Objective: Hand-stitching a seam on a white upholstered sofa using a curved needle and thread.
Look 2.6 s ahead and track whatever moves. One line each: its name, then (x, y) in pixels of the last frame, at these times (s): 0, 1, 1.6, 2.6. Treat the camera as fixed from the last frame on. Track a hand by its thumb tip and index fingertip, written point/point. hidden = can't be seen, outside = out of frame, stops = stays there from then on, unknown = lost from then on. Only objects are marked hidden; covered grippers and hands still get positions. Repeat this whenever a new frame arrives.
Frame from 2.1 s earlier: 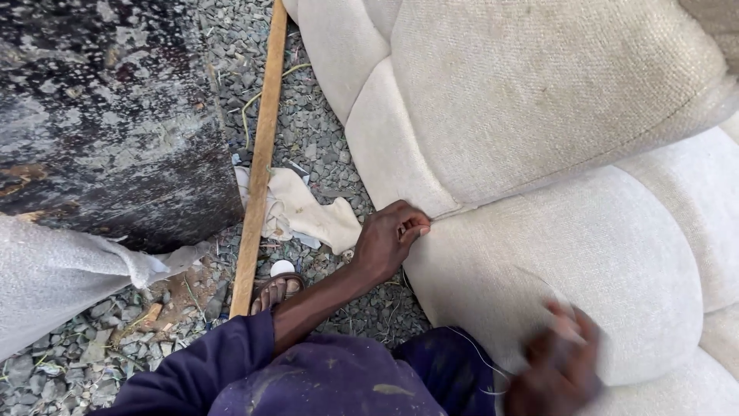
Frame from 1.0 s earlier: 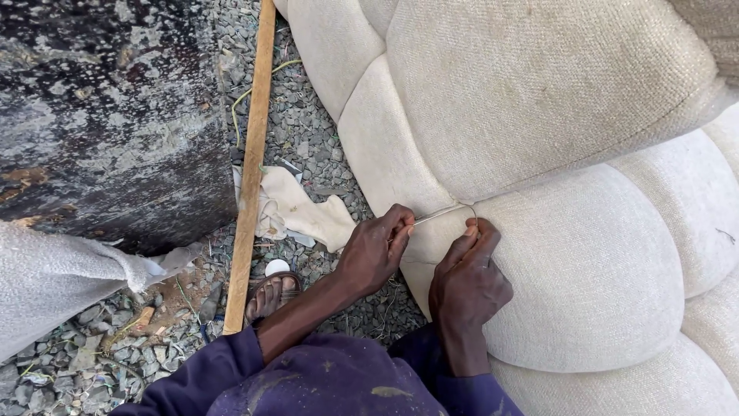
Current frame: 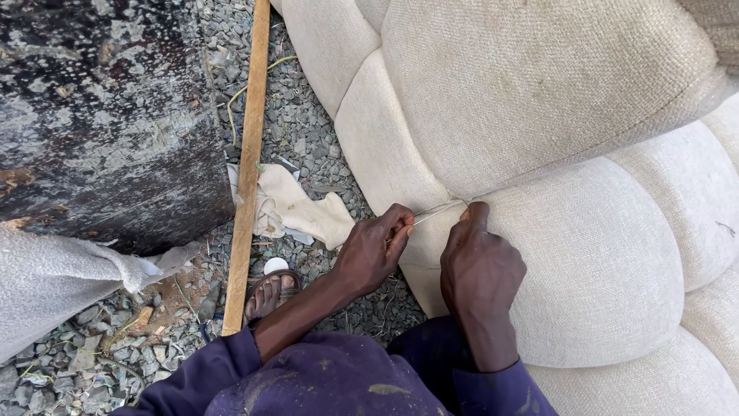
white sewing thread: (434, 211) (430, 219) (424, 228) (431, 254)
left hand: (410, 226)/(412, 229) (407, 241)/(426, 213) (398, 262)/(395, 238) (422, 243)/(419, 241)
right hand: (467, 218)/(470, 222) (465, 218)/(468, 212) (453, 231)/(460, 210) (463, 220)/(467, 208)

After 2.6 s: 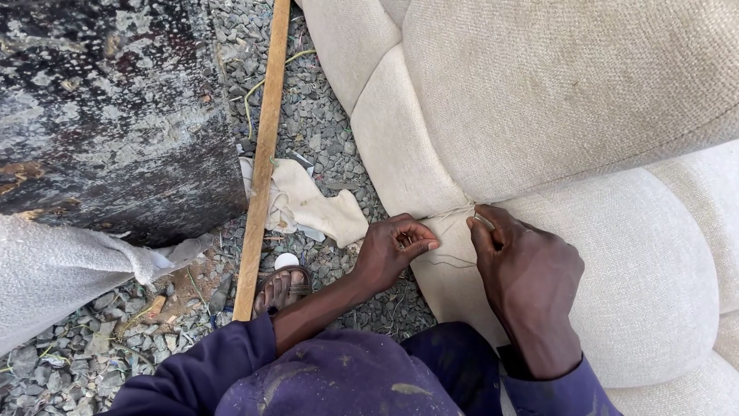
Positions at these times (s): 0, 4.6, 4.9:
curved metal needle: (483, 220) (590, 320) (471, 219)
white sewing thread: (445, 257) (416, 242) (413, 240)
left hand: (436, 245)/(433, 243) (376, 270)/(376, 272) (369, 272)/(360, 288)
right hand: (481, 224)/(486, 212) (576, 355)/(581, 329) (478, 242)/(467, 236)

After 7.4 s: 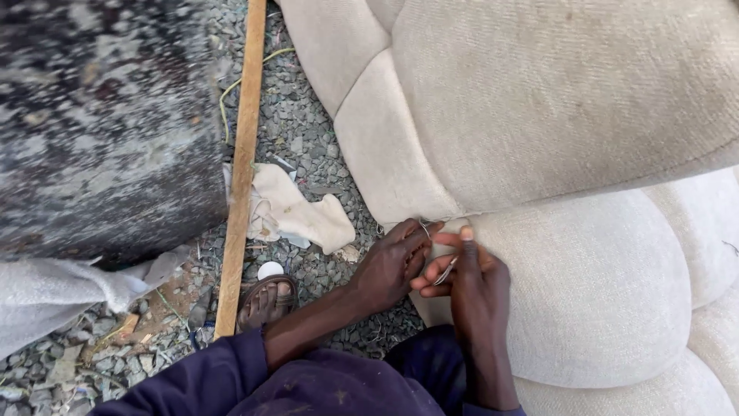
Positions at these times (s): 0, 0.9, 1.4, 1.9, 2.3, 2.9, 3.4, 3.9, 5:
curved metal needle: (446, 272) (472, 243) (469, 241) (495, 266) (494, 264) (430, 265) (469, 229) (468, 228) hidden
white sewing thread: (430, 231) (426, 228) (431, 229) (440, 229) (461, 300) (389, 242) (416, 262) (440, 279) (441, 277)
left hand: (422, 251)/(442, 225) (429, 256)/(439, 233) (422, 256)/(437, 225) (423, 263)/(455, 225) (417, 264)/(444, 224) (407, 277)/(414, 257) (431, 263)/(439, 224) (440, 270)/(449, 240) (438, 274)/(442, 234)
right hand: (472, 231)/(439, 238) (471, 248)/(477, 221) (464, 253)/(480, 228) (524, 274)/(513, 260) (528, 274)/(512, 263) (451, 281)/(449, 279) (486, 250)/(494, 247) (470, 241)/(483, 243) (474, 227)/(465, 233)

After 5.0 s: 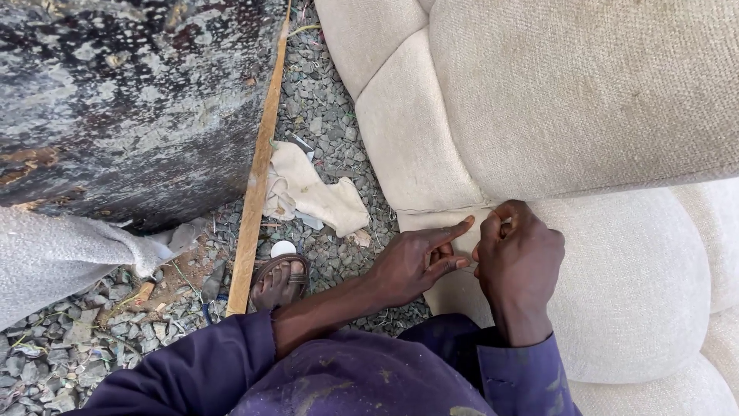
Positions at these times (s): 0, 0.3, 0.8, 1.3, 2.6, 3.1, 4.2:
white sewing thread: (465, 266) (469, 267) (463, 269) (464, 268) (460, 239) (460, 214) (471, 214)
left hand: (463, 262)/(469, 223) (459, 263)/(465, 221) (452, 268)/(457, 226) (452, 271)/(454, 231) (368, 197)/(336, 148) (425, 243)/(423, 228) (444, 228)/(449, 213)
right hand: (504, 219)/(493, 224) (506, 223)/(496, 221) (493, 229)/(480, 227) (500, 230)/(503, 222) (450, 252)/(493, 214) (507, 277)/(529, 242) (612, 293)/(604, 291)

